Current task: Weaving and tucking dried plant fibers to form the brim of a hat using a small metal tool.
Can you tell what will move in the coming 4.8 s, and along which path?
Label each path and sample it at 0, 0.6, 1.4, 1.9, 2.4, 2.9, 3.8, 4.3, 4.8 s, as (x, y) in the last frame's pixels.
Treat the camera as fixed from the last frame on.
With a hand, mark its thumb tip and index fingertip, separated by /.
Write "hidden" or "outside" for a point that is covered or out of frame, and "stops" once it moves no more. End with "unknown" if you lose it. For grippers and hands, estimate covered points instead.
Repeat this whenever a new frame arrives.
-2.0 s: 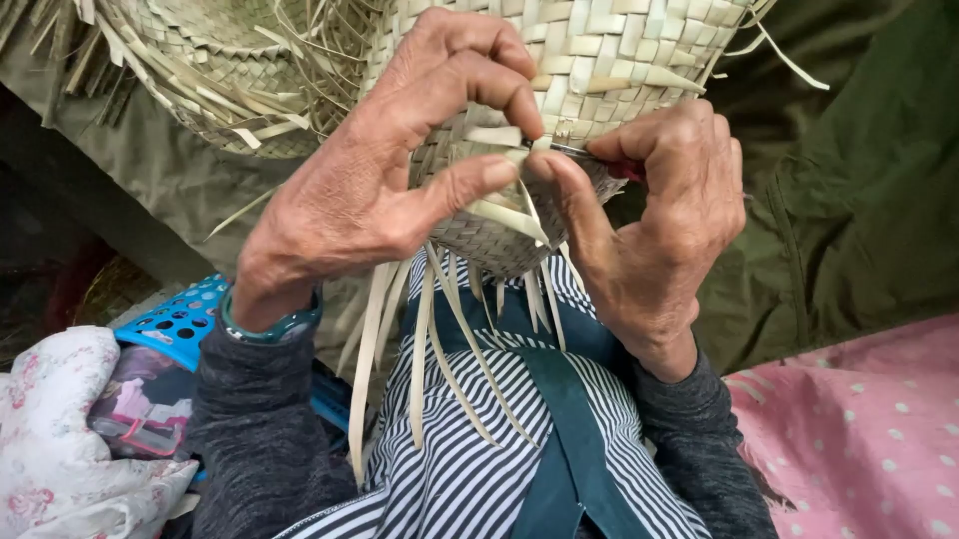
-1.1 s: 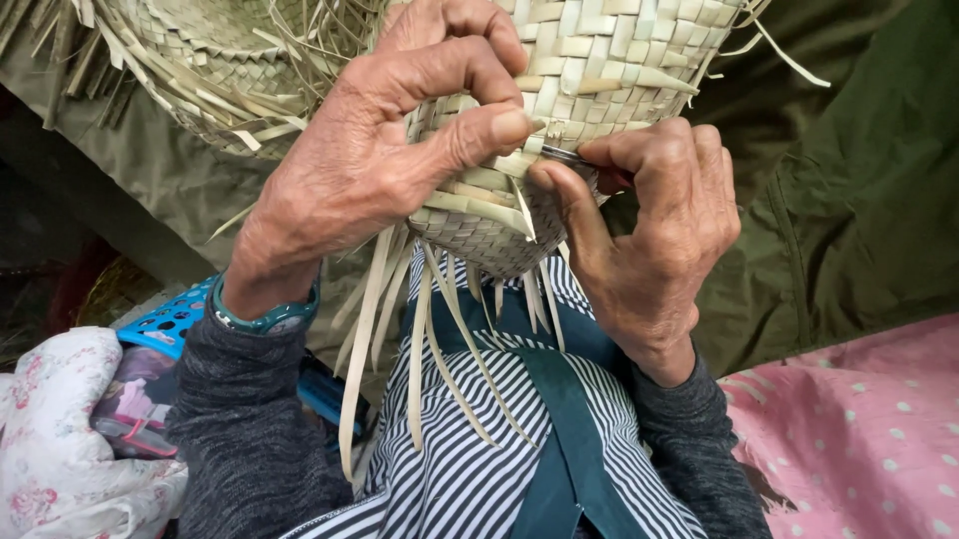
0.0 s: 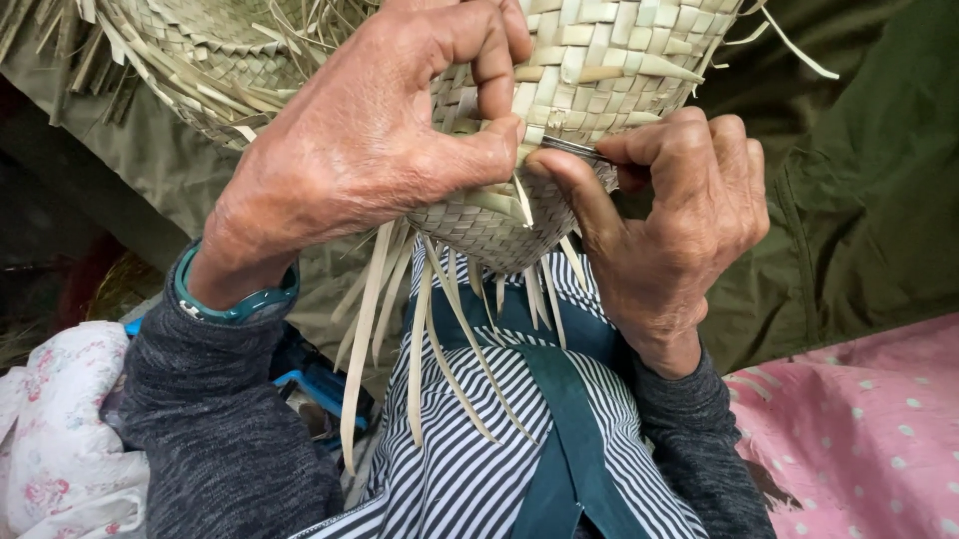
small metal tool with red handle: (581, 150) (592, 157) (626, 166) (641, 163) (647, 163) (618, 151) (630, 230) (664, 190) (696, 242)
left hand: (512, 138)/(486, 128) (536, 140)/(498, 131) (539, 126)/(519, 130) (549, 126)/(520, 115) (579, 127)/(562, 122) (540, 131)/(531, 136) (563, 209)/(550, 138) (570, 213)/(561, 135) (565, 215)/(559, 180)
right hand: (531, 149)/(620, 161) (533, 153)/(627, 165) (566, 149)/(616, 158) (577, 145)/(612, 162) (604, 148)/(615, 157) (585, 131)/(594, 160) (570, 239)/(599, 213) (607, 190)/(629, 190) (628, 202)/(640, 236)

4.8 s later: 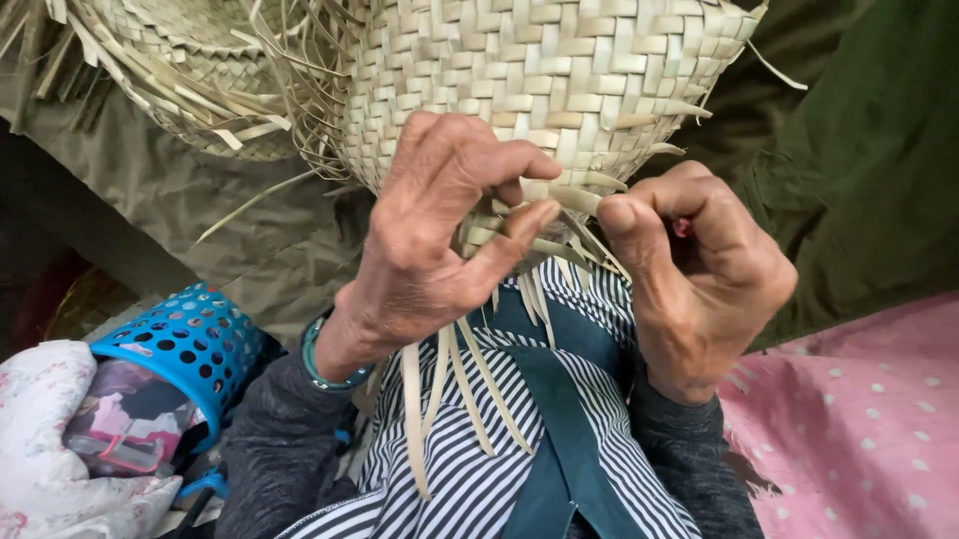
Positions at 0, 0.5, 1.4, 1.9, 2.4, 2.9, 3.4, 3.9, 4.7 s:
small metal tool with red handle: (680, 225) (724, 229) (575, 197) (583, 180) (555, 167) (567, 168) (554, 179) (567, 184) (576, 185)
left hand: (556, 201)/(550, 166) (570, 223)/(549, 185) (515, 214)/(505, 177) (508, 204)/(505, 162) (497, 193)/(500, 148) (513, 143)/(514, 153) (510, 172)/(473, 176) (494, 169)/(471, 172) (512, 164)/(475, 171)
right hand: (614, 188)/(627, 222) (750, 256)/(714, 202) (601, 196)/(606, 187) (605, 184)/(610, 175) (575, 156)/(589, 165) (572, 162)/(589, 165) (575, 178)/(588, 185) (517, 186)/(593, 193) (512, 192)/(607, 189)

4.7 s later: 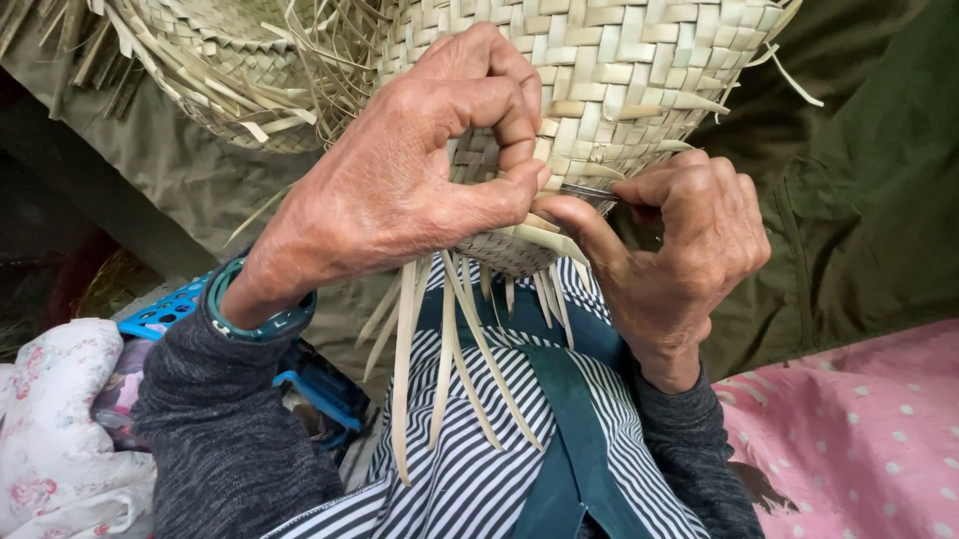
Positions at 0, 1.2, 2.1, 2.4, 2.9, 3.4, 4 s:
woven straw hat with loose fiber ends: (572, 97) (586, 100) (575, 94) (577, 93) (581, 95) (579, 94) (592, 96)
small metal tool with red handle: (602, 193) (637, 194) (627, 201) (625, 199) (638, 191) (660, 205) (690, 224)
left hand: (539, 172)/(502, 179) (557, 161)/(537, 157) (576, 202)/(564, 164) (581, 196)/(576, 168) (562, 180)/(583, 171) (570, 205)/(570, 163) (602, 204)/(561, 195)
right hand: (537, 198)/(635, 199) (563, 194)/(624, 191) (603, 178)/(614, 191) (598, 180)/(613, 195) (634, 182)/(643, 201) (809, 180)/(751, 181) (638, 189)/(639, 201)

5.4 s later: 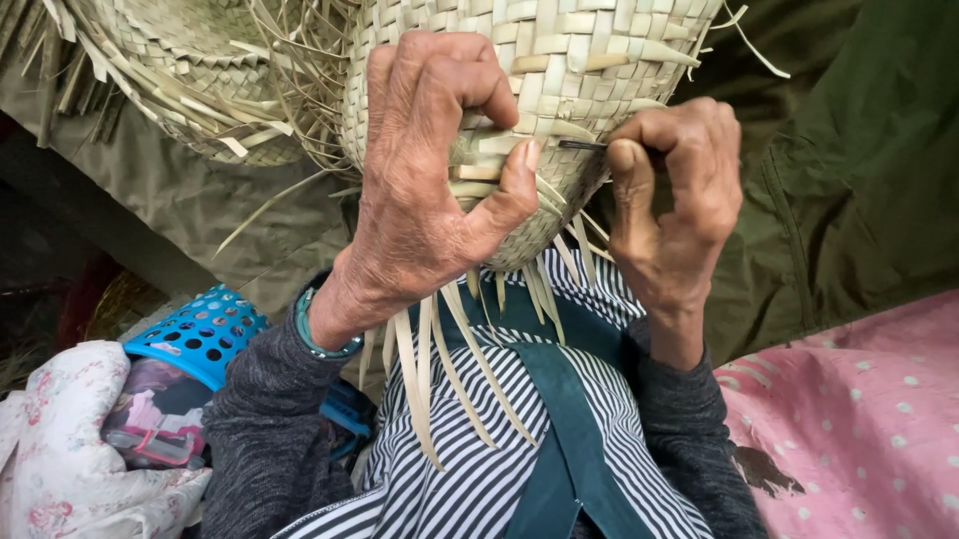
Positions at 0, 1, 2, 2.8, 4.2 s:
woven straw hat with loose fiber ends: (542, 90) (493, 72) (506, 60) (506, 67) (506, 76)
small metal tool with red handle: (593, 145) (532, 104) (532, 122) (543, 121) (535, 127)
left hand: (528, 141)/(498, 122) (444, 116)/(453, 50) (484, 122)/(465, 118) (487, 119)/(466, 98) (465, 132)/(461, 106)
right hand: (625, 142)/(629, 152) (553, 100)/(562, 103) (509, 121)/(561, 111) (514, 117)/(575, 118) (510, 127)/(561, 128)

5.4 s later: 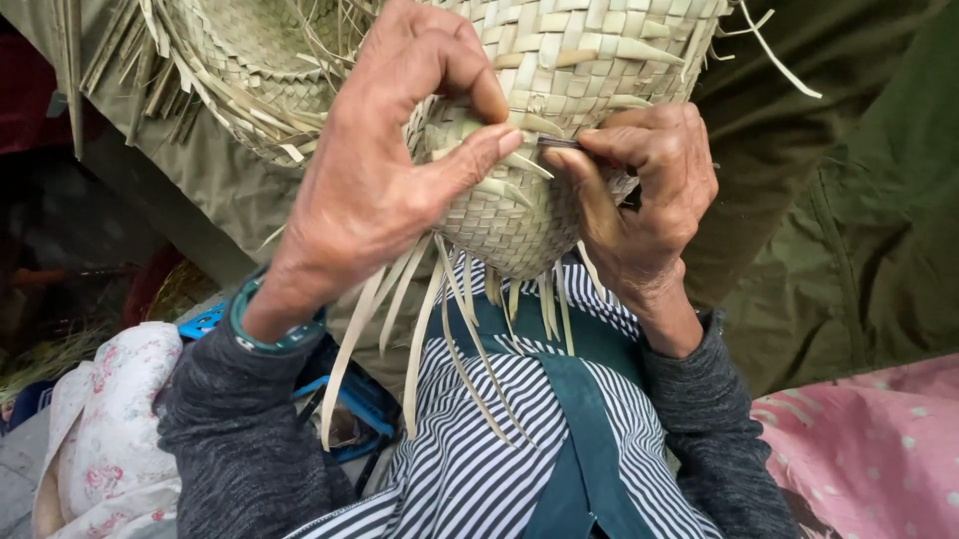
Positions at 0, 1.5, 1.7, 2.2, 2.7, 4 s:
woven straw hat with loose fiber ends: (547, 96) (560, 96) (562, 96) (570, 93) (567, 97) (594, 75)
small metal tool with red handle: (569, 144) (597, 149) (598, 150) (628, 154) (645, 169) (638, 167)
left hand: (517, 131)/(488, 115) (523, 135)/(527, 126) (536, 148)/(523, 138) (565, 151)/(547, 117) (559, 141)/(530, 126) (652, 190)/(619, 111)
right hand: (549, 140)/(599, 142) (563, 145)/(625, 144) (565, 144)/(623, 149) (572, 152)/(659, 158) (623, 152)/(648, 166) (663, 180)/(655, 166)

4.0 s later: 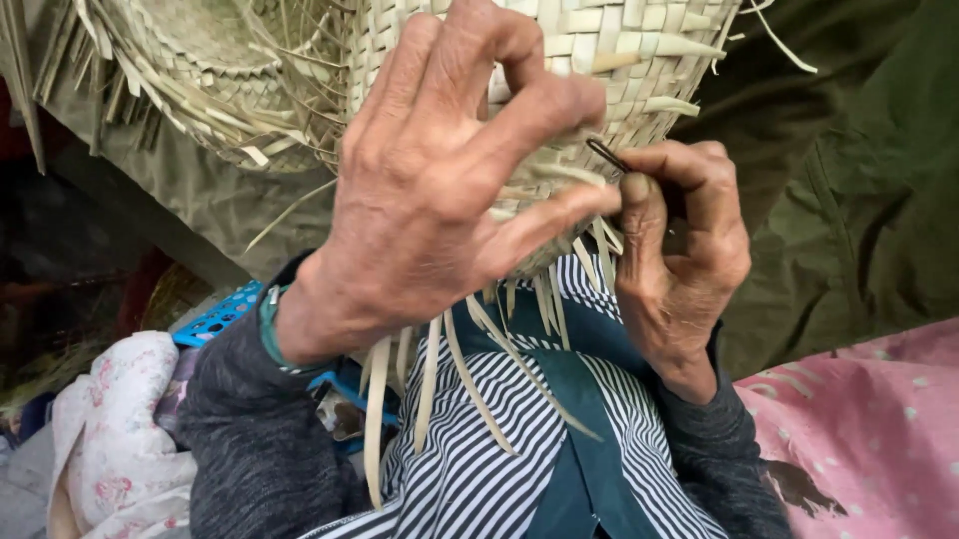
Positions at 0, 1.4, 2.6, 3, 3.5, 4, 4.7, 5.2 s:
woven straw hat with loose fiber ends: (557, 63) (520, 87) (529, 93) (528, 93) (530, 90) (518, 90) (525, 95) (575, 111)
small metal tool with red handle: (616, 160) (570, 139) (567, 134) (564, 129) (558, 132) (608, 156) (632, 171) (695, 200)
left hand: (625, 199)/(586, 105) (479, 129)/(423, 140) (497, 110)/(420, 147) (492, 107)/(418, 141) (507, 117)/(434, 147) (520, 120)/(439, 161) (517, 136)/(461, 164) (580, 155)/(528, 178)
right hand: (643, 174)/(635, 158) (596, 147)/(597, 155) (595, 134)/(613, 149) (589, 126)/(606, 138) (577, 121)/(600, 150) (572, 134)/(590, 153) (592, 143)/(622, 161) (668, 152)/(679, 181)

